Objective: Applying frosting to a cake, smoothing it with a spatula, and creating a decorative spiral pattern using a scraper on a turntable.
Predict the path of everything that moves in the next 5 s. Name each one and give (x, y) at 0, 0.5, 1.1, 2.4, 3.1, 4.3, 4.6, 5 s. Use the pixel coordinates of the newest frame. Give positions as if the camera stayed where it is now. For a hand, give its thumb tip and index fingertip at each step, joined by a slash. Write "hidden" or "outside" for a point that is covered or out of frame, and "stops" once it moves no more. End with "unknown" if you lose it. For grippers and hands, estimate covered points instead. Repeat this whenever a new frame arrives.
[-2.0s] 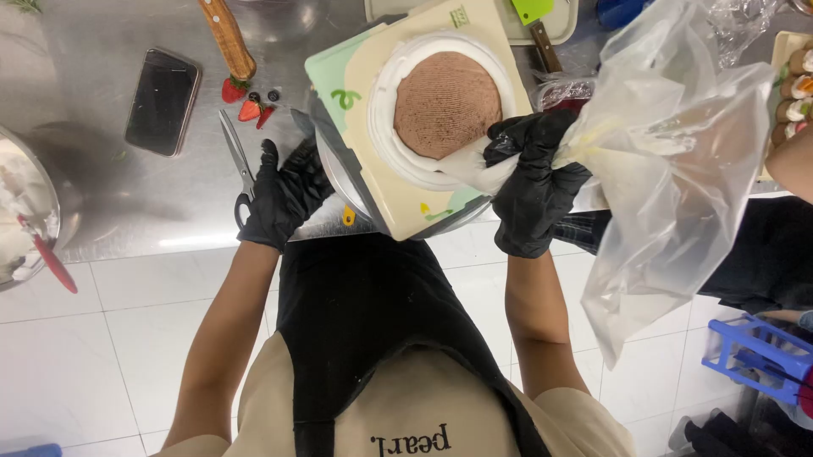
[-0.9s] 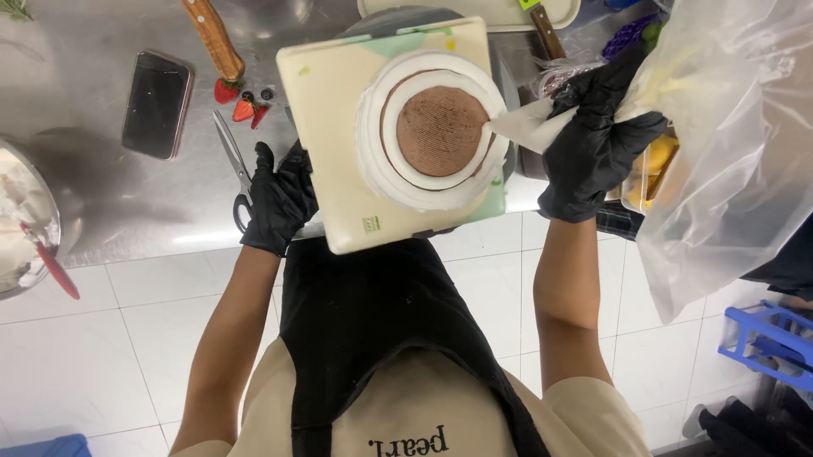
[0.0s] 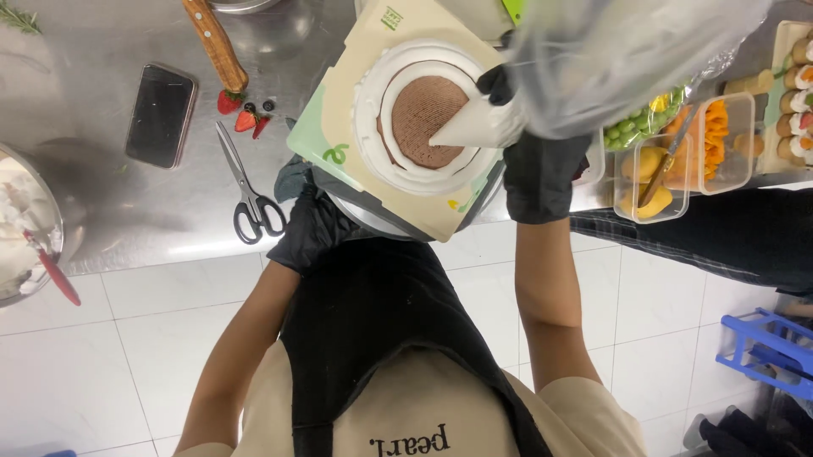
clear piping bag of white frosting: (559, 83) (508, 121) (563, 124) (669, 85) (533, 27) (607, 107) (592, 86) (504, 62)
round chocolate cake with white frosting: (428, 119) (426, 115) (433, 121) (437, 118) (434, 124) (442, 137) (436, 142) (431, 144)
square cream and green cake board: (413, 117) (388, 109) (407, 140) (422, 116) (424, 131) (422, 150) (414, 150) (406, 149)
left hand: (309, 176)/(340, 176) (259, 146)/(315, 134) (272, 152)/(319, 141) (283, 154)/(318, 163) (305, 163)/(342, 159) (275, 165)/(323, 164) (307, 188)/(329, 179) (314, 186)/(339, 187)
right hand: (524, 97)/(533, 68) (519, 111)/(522, 83) (527, 127)/(524, 94) (607, 93)/(713, 54) (475, 33)/(468, 22) (545, 105)/(521, 105) (547, 76)/(529, 48) (441, 79)/(421, 94)

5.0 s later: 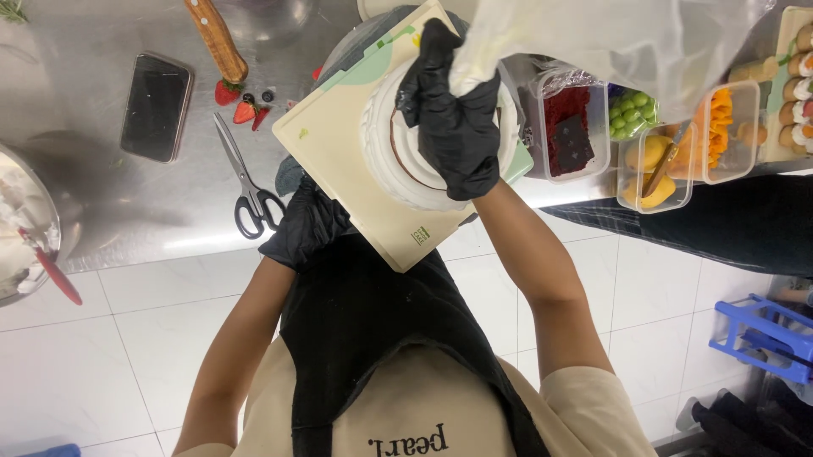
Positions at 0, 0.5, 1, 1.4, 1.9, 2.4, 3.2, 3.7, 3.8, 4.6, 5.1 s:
clear piping bag of white frosting: (508, 38) (557, 135) (600, 126) (626, 115) (570, 19) outside outside stops
round chocolate cake with white frosting: (429, 131) (432, 131) (427, 120) (430, 122) (431, 119) (429, 114) (435, 135) stops
square cream and green cake board: (404, 137) (395, 141) (398, 119) (397, 121) (408, 116) (411, 101) (413, 121) stops
round metal cake turntable: (417, 127) (407, 135) (411, 127) (413, 138) (414, 136) (408, 129) (412, 153) stops
long frosting spatula with wooden handle: (212, 30) (212, 30) (212, 30) (212, 30) (212, 30) (212, 30) outside outside outside (71, 77) (90, 79)
left hand: (310, 177)/(335, 177) (266, 143)/(311, 140) (308, 177)/(334, 172) (287, 163)/(334, 159) (300, 161)/(339, 160) (265, 152)/(310, 143) (210, 49)/(240, 41) (281, 89)/(289, 76) (281, 97)/(284, 79) (212, 165)/(242, 187) (207, 165)/(236, 188)
right hand: (440, 59)/(419, 76) (479, 151)/(467, 162) (522, 121)/(499, 153) (579, 93)/(543, 96) (500, 20)/(483, 35) outside outside outside outside outside outside

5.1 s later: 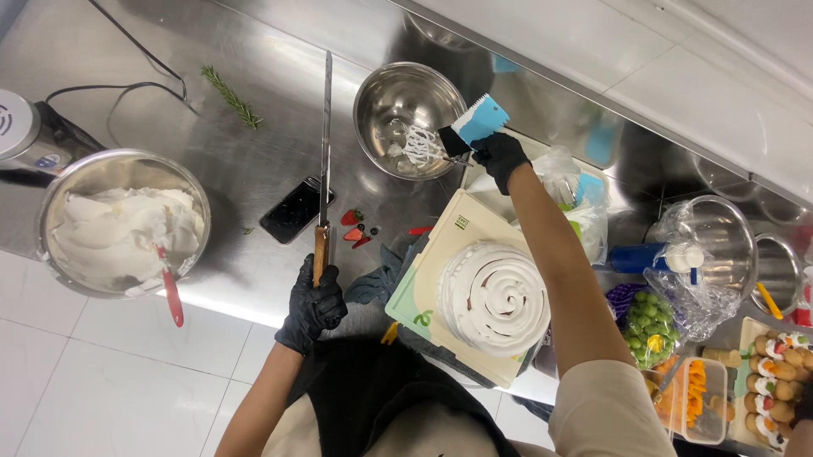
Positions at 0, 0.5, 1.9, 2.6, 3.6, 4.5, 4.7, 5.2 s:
round chocolate cake with white frosting: (498, 297) (498, 297) (498, 297) (498, 297) (493, 264) (493, 287) (485, 285) (484, 278)
square cream and green cake board: (474, 287) (474, 287) (474, 287) (474, 287) (480, 271) (463, 288) (447, 279) (457, 268)
round metal cake turntable: (470, 305) (470, 305) (470, 305) (470, 305) (472, 273) stops
long frosting spatula with wooden handle: (325, 190) (339, 190) (331, 180) (350, 226) (560, 292) (533, 324) (537, 339) (513, 323)
blue serrated scraper and black scraper: (474, 126) (465, 123) (457, 124) (472, 142) stops
left hand: (308, 257)/(319, 281) (315, 256)/(329, 282) (313, 255)/(321, 288) (396, 363)/(385, 375) (367, 272)/(388, 276) (350, 240)/(384, 253) (352, 267)/(375, 277) (352, 242)/(383, 251)
right hand: (480, 132)/(478, 126) (480, 136)/(472, 138) (486, 141)/(485, 145) (396, 378)/(393, 324) (556, 370)/(569, 335) (548, 405)/(553, 368) (559, 416)/(561, 379) (531, 404)/(534, 392)

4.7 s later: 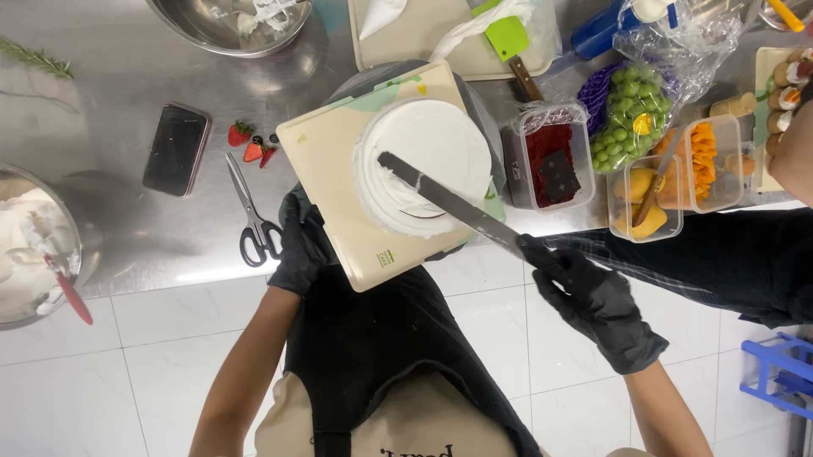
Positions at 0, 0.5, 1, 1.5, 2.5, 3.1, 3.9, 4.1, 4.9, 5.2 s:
round chocolate cake with white frosting: (423, 165) (414, 161) (419, 159) (424, 159) (428, 148) (437, 157) (410, 159) (409, 160) (417, 158) (424, 156)
square cream and green cake board: (387, 171) (389, 156) (393, 153) (399, 150) (417, 148) (420, 171) (382, 163) (383, 158) (392, 150) (404, 151)
long frosting spatula with wooden handle: (480, 220) (453, 210) (459, 219) (492, 188) (456, 200) (470, 198) (447, 222) (483, 212) (494, 183) (463, 190)
left hand: (289, 201)/(319, 199) (266, 180)/(309, 170) (300, 192)/(341, 187) (308, 194)/(346, 199) (263, 161)/(314, 161) (262, 166)/(315, 161) (259, 178)/(303, 169) (347, 231)/(339, 205) (321, 210)/(343, 204) (273, 178)/(318, 175)
right hand: (537, 276)/(529, 241) (508, 273)/(508, 260) (521, 262)/(530, 253) (524, 273)/(527, 236) (510, 266)/(513, 255) (529, 268)/(531, 252) (511, 284)/(511, 261) (544, 274)/(534, 246) (539, 277)/(539, 256) (513, 256)/(517, 248)

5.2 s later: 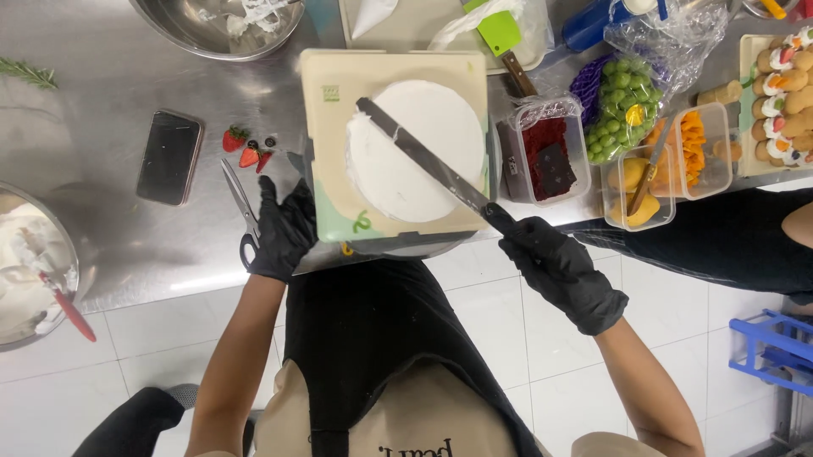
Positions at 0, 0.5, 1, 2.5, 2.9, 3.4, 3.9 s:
round chocolate cake with white frosting: (417, 151) (430, 142) (418, 143) (424, 143) (424, 143) (394, 141) (431, 127)
square cream and green cake board: (396, 146) (424, 151) (402, 168) (391, 145) (391, 145) (375, 150) (411, 149)
round metal cake turntable: (401, 159) (410, 158) (395, 152) (392, 173) (392, 173) (373, 182) (403, 168)
long frosting spatula with wooden handle: (457, 184) (495, 155) (501, 156) (149, 235) (276, 244) (427, 185) (505, 135)
left hand: (264, 178)/(310, 173) (307, 188)/(341, 186) (305, 204)/(337, 201) (202, 245)/(202, 229) (196, 237)/(229, 221) (295, 198)/(344, 180) (337, 198)/(375, 187)
right hand: (509, 248)/(513, 240) (550, 229)/(549, 217) (557, 232)/(559, 216) (238, 257)/(181, 241) (358, 300)/(353, 284) (504, 241)/(484, 229) (639, 113)/(612, 117)

